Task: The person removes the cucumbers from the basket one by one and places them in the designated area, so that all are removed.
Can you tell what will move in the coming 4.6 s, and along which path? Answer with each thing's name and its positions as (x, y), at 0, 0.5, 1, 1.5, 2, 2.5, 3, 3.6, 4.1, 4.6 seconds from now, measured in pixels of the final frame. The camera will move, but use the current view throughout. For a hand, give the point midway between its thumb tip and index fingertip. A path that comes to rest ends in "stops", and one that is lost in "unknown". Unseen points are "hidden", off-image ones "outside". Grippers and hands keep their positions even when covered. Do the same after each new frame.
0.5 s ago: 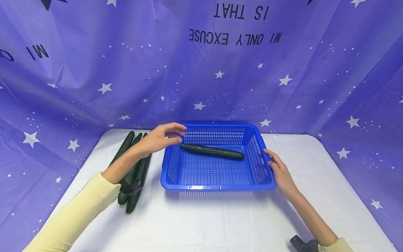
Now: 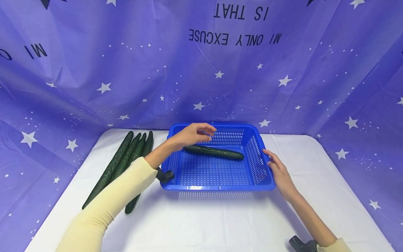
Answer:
dark green cucumber: (212, 151) (212, 151) (212, 151) (212, 151) (213, 149) (213, 144) (208, 137) (170, 131) (129, 141) (107, 152)
left hand: (213, 136) (217, 143) (212, 150) (211, 151) (212, 150) (213, 144) (208, 136) (172, 131) (129, 138) (106, 149)

